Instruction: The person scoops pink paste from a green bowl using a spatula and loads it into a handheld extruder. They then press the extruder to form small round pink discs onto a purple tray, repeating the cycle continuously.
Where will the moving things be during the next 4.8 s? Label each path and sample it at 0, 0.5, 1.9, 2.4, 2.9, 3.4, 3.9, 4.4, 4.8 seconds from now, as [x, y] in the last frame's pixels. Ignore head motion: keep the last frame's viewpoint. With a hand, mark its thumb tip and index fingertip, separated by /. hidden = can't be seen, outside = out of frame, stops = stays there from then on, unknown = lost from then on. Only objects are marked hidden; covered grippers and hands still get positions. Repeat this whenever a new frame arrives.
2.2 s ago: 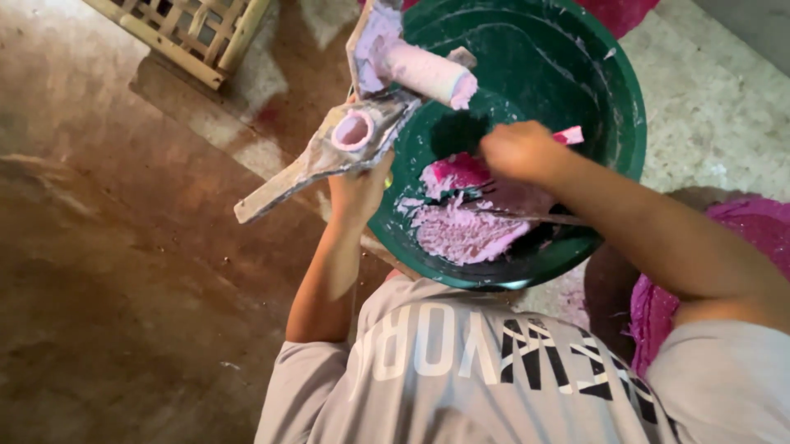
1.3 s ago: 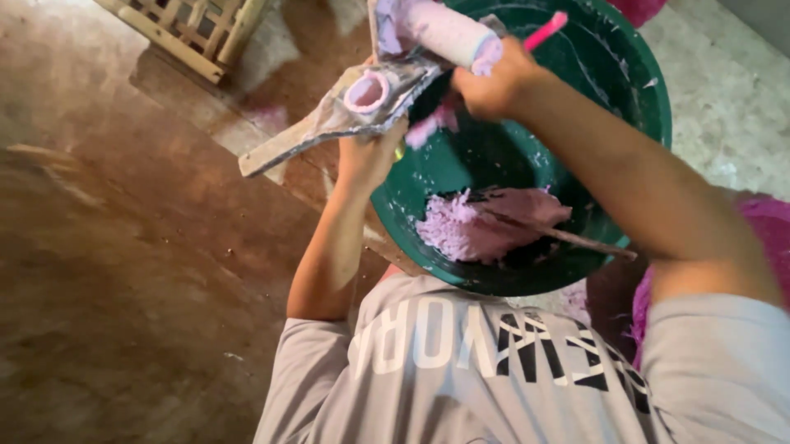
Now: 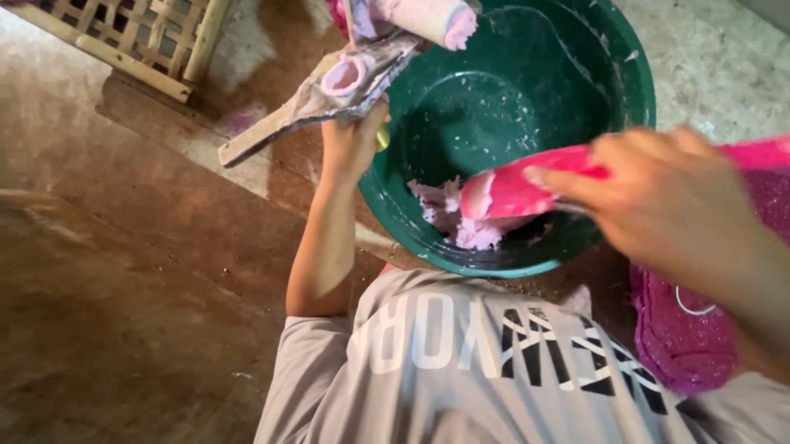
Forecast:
wooden hand extruder with brass nozzle: [349, 74] [354, 70] [373, 119] [364, 121] [467, 162] [417, 118] [441, 155] [433, 146] [444, 147]
pink plastic spatula: [592, 166] [563, 236] [660, 210] stops
flat wooden stick: [562, 206] [562, 206] [545, 232] [550, 269] [586, 210] [591, 217] [600, 231] [582, 212] [586, 210]
left hand: [379, 100]/[372, 80] [384, 98]/[376, 75] [404, 135]/[388, 98] [397, 142]/[383, 116] [463, 163]/[478, 94] [431, 161]/[435, 115] [459, 174]/[464, 114] [455, 171]/[450, 82] [450, 177]/[460, 77]
right hand: [580, 194]/[535, 176] [536, 218]/[505, 203] [574, 259]/[548, 230] [572, 287]/[548, 268] [609, 216]/[588, 210] [692, 253]/[643, 189] [592, 246]/[570, 203] [583, 240]/[560, 197] [537, 212]/[522, 169]

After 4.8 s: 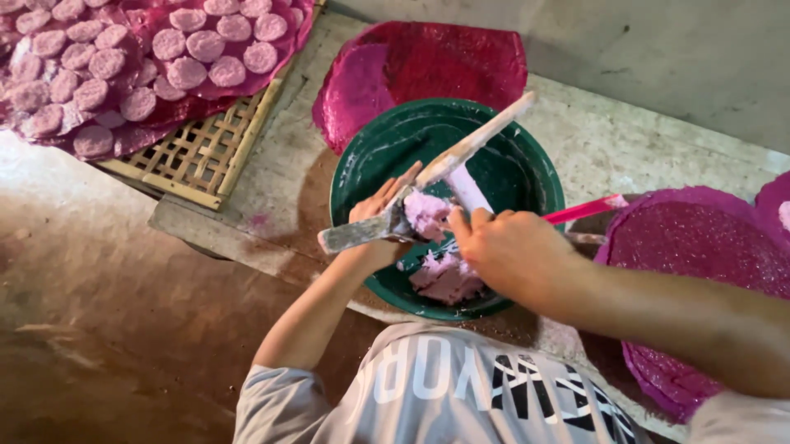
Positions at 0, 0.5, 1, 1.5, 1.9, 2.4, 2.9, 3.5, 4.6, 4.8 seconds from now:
wooden hand extruder with brass nozzle: [413, 207] [370, 163] [384, 166] [358, 151] [433, 199] [581, 316] [768, 362] outside [742, 287] [737, 290]
flat wooden stick: [525, 234] [440, 217] [449, 220] [449, 235] [521, 261] stops
left hand: [423, 231]/[416, 157] [388, 170]/[364, 136] [399, 175]/[358, 130] [375, 175]/[369, 176] [430, 246]/[445, 218] [519, 325]/[546, 300] [714, 380]/[752, 340] [748, 234]/outside [667, 190]/[683, 200] [659, 192]/[677, 203]
right hand: [485, 238]/[468, 208] [464, 245]/[452, 210] [469, 247]/[463, 220] [478, 257]/[469, 224] [517, 255]/[526, 195] [689, 367]/[717, 310] outside outside outside/[766, 348] outside/[753, 356]

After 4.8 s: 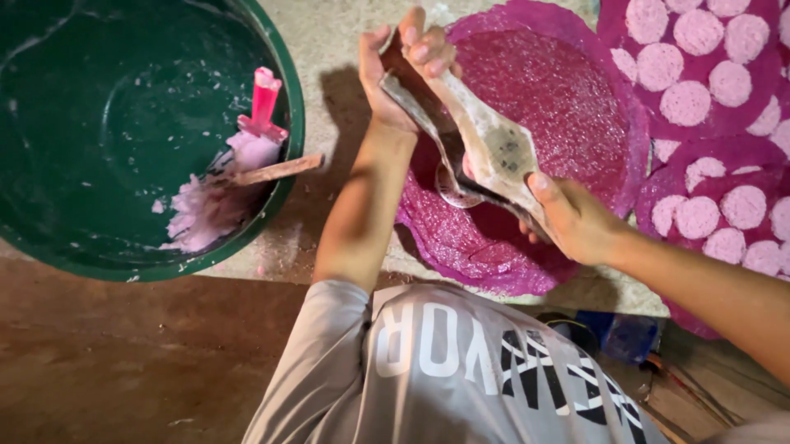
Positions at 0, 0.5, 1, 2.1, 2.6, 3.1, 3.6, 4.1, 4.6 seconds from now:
wooden hand extruder with brass nozzle: [488, 154] [510, 155] [573, 160] [643, 167] [505, 105] [476, 102] [452, 96] [456, 82] [459, 91]
metal ring mold: [460, 181] [460, 181] [460, 181] [458, 109] [441, 116] stops
left hand: [384, 34]/[406, 48] [415, 30]/[440, 41] [462, 99]/[474, 73] [469, 126]/[451, 52] outside/[416, 13] [363, 25]/[387, 40] outside/[369, 23] outside/[381, 4] outside/[415, 0]
right hand: [540, 177]/[519, 217] [564, 166]/[546, 211] [631, 223]/[560, 195] [661, 241]/[597, 198] [556, 109]/[542, 163] [521, 107]/[537, 157] [499, 110]/[505, 152] [513, 89]/[519, 133] [518, 127]/[492, 148]

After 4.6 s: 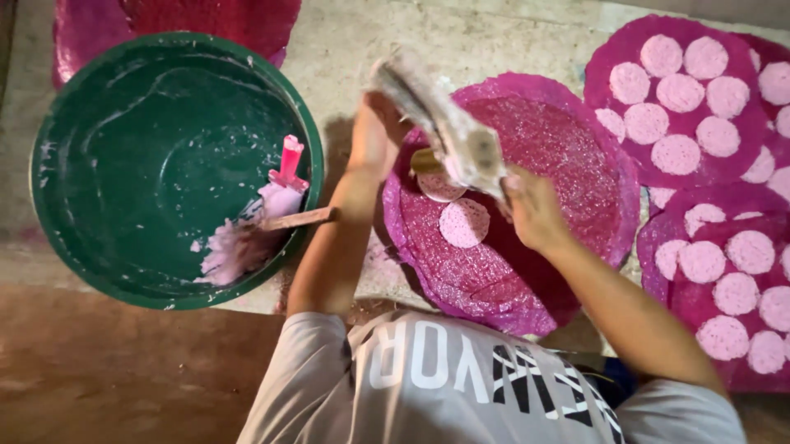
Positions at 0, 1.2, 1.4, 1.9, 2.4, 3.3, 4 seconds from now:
wooden hand extruder with brass nozzle: [459, 148] [484, 368] [459, 421] [228, 436] [42, 250] outside [37, 267]
flat wooden stick: [296, 220] [296, 220] [296, 220] [296, 220] [296, 220] [225, 245] [175, 226]
left hand: [379, 83]/[418, 80] [510, 415]/[536, 389] outside/[458, 420] [183, 414]/[192, 401] [57, 290]/[69, 272] [9, 260]/outside [58, 278]/outside
right hand: [511, 177]/[494, 195] [550, 413]/[574, 361] outside/[508, 373] outside [140, 222]/[106, 198] [216, 264]/[212, 248] [133, 250]/[137, 232]

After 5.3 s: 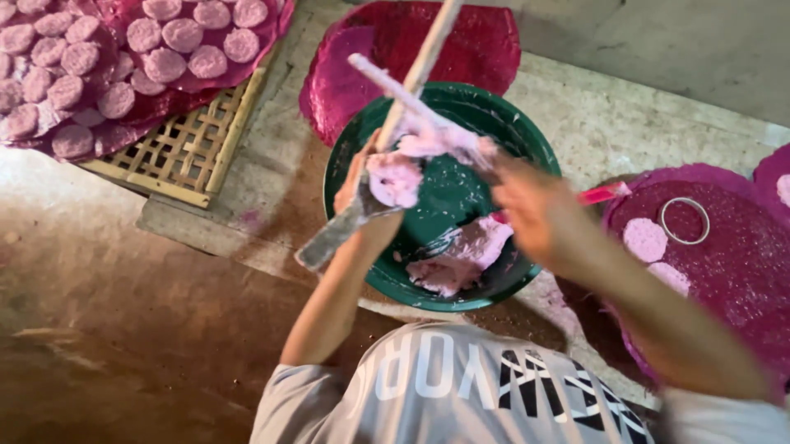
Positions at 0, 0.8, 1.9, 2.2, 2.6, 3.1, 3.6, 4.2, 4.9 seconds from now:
wooden hand extruder with brass nozzle: [385, 173] [384, 148] [411, 204] [381, 171] [390, 161] [366, 182] [372, 147] [346, 182] [655, 341]
flat wooden stick: [451, 132] [469, 220] [520, 238] [442, 196] [455, 196] [523, 120] [501, 124] [538, 252] [528, 210]
left hand: [401, 174]/[376, 133] [387, 160]/[363, 110] [424, 223]/[413, 171] [393, 166]/[364, 131] [407, 177]/[384, 142] [365, 226]/[372, 186] [392, 200]/[384, 148] [375, 221]/[368, 189] [615, 357]/[637, 335]
right hand: [511, 211]/[495, 160] [496, 242]/[486, 218] [511, 249]/[502, 226] [477, 232]/[457, 190] [480, 225]/[472, 197] [564, 158]/[555, 128] [526, 159]/[524, 132] [510, 257]/[492, 230] [749, 389]/[775, 356]

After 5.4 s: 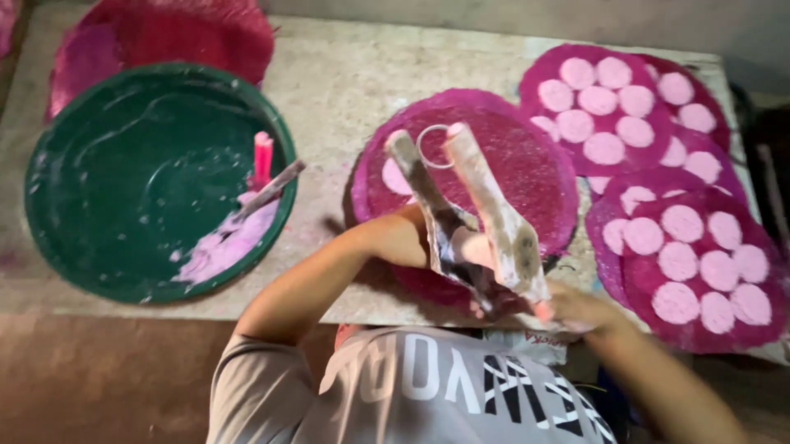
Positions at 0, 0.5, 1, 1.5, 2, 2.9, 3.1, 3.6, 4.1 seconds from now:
wooden hand extruder with brass nozzle: [481, 247] [555, 233] [552, 218] [451, 212] [446, 173] [432, 170] [440, 180] [448, 165] [509, 192]
round purple mesh tray: [464, 191] [447, 183] [458, 163] [445, 144] stops
left hand: [444, 270]/[470, 237] [366, 143]/[373, 132] [408, 236]/[366, 193] [382, 138]/[407, 121] [350, 101]/[368, 97] [352, 94]/[369, 94] [368, 105]/[382, 103] [366, 96]/[386, 93] [388, 198]/[392, 174]
right hand: [541, 309]/[487, 265] [566, 308]/[519, 267] [557, 292]/[519, 251] [516, 246]/[460, 271] [503, 180]/[488, 218] [471, 188]/[474, 232] [480, 190]/[478, 238] [481, 176]/[484, 222] [546, 236]/[496, 220]

